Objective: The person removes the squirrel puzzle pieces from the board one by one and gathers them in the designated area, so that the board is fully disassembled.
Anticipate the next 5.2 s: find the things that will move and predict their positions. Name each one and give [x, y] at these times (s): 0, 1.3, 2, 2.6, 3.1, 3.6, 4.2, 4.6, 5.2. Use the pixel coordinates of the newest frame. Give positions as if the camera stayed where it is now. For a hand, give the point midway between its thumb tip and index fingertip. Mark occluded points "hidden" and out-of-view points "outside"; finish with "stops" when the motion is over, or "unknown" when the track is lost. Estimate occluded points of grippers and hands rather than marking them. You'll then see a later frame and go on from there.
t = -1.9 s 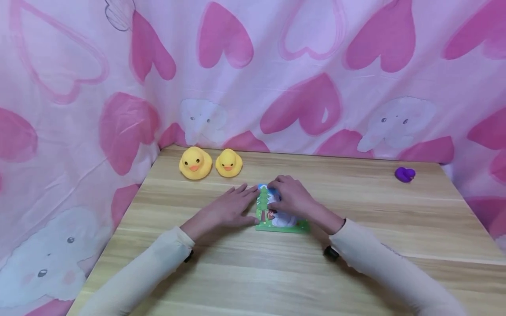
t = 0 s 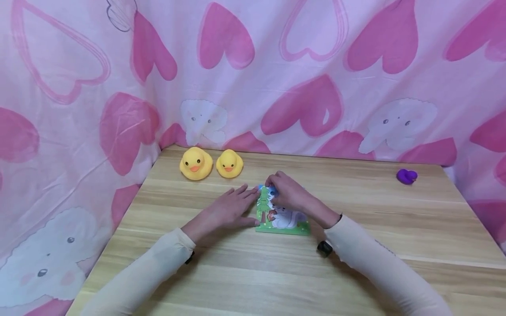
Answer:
puzzle piece with treetop and sky: [267, 192] [322, 201] hidden hidden hidden hidden hidden [322, 200] [322, 200]
puzzle piece with sky and squirrel ear: [282, 192] [282, 192] [282, 192] [282, 192] [280, 192] [281, 191] [291, 189] [335, 198] [343, 202]
right hand: [270, 195] [325, 201] [284, 199] [281, 199] [282, 197] [283, 196] [295, 193] [338, 200] [346, 203]

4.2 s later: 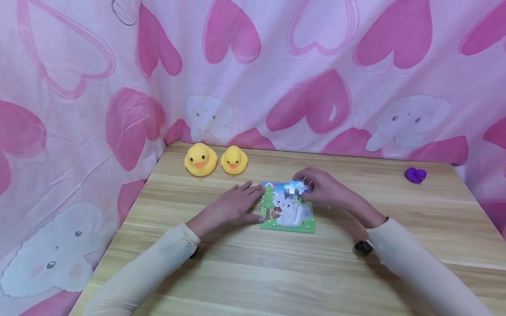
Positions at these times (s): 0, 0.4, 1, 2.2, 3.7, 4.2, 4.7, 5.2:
puzzle piece with sky and squirrel ear: [296, 187] [341, 197] [349, 201] hidden hidden hidden [349, 202] [349, 202]
puzzle piece with cloud and small trees: [304, 192] [304, 192] [304, 192] [303, 192] [301, 193] [337, 191] [375, 204] [375, 206]
right hand: [300, 190] [344, 199] [352, 202] [303, 198] [305, 194] [343, 192] [380, 206] [379, 207]

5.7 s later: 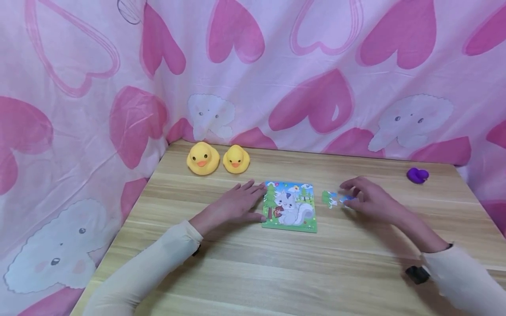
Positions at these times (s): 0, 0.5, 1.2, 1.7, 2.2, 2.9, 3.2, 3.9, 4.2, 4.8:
puzzle piece with tree and squirrel cheek: [273, 202] [273, 202] [273, 202] [272, 201] [274, 201] [308, 203] [332, 214] stops
right hand: [345, 197] [296, 201] [276, 204] [274, 206] [275, 206] [311, 208] [333, 217] [334, 219] [328, 215] [290, 207]

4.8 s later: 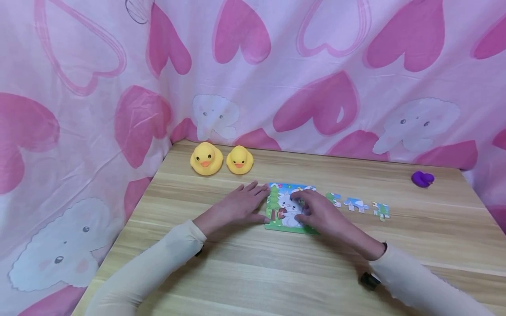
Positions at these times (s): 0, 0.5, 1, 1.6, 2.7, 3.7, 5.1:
puzzle piece with squirrel face: [291, 205] [291, 205] [292, 205] [329, 209] [358, 224] hidden hidden
puzzle piece with squirrel tail: [309, 209] [309, 209] [309, 209] [309, 209] [309, 209] [308, 209] [345, 218]
right hand: [293, 208] [295, 206] [295, 205] [334, 210] [353, 218] [310, 209] [349, 219]

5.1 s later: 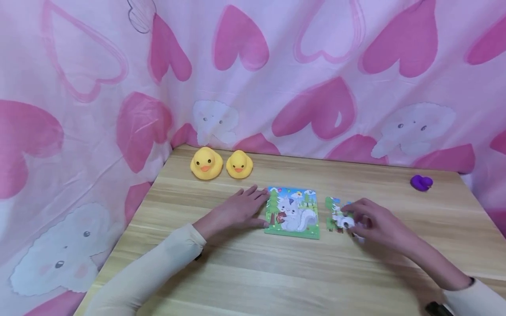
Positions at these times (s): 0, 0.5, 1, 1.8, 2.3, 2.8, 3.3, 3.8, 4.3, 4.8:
puzzle piece with squirrel tail: [344, 221] [381, 235] [385, 237] stops
puzzle piece with trunk and acorn: [274, 222] [274, 222] [274, 222] [274, 222] [274, 222] [275, 222] [278, 220] [300, 224] [334, 249] [336, 249]
right hand: [348, 223] [386, 238] [387, 236] [301, 220] [279, 220] [280, 221] [279, 222] [303, 226] [338, 254] [335, 252]

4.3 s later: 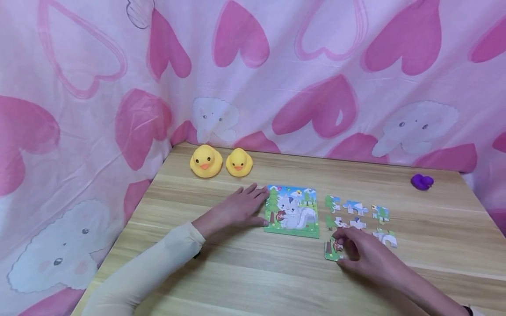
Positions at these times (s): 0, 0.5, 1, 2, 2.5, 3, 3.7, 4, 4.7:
puzzle piece with squirrel body: [292, 223] [292, 223] [292, 223] [292, 223] [291, 222] [293, 221] [297, 220] [327, 233] [364, 257]
right hand: [337, 253] [334, 252] [303, 227] [292, 226] [292, 226] [293, 226] [299, 225] [331, 236] [368, 259]

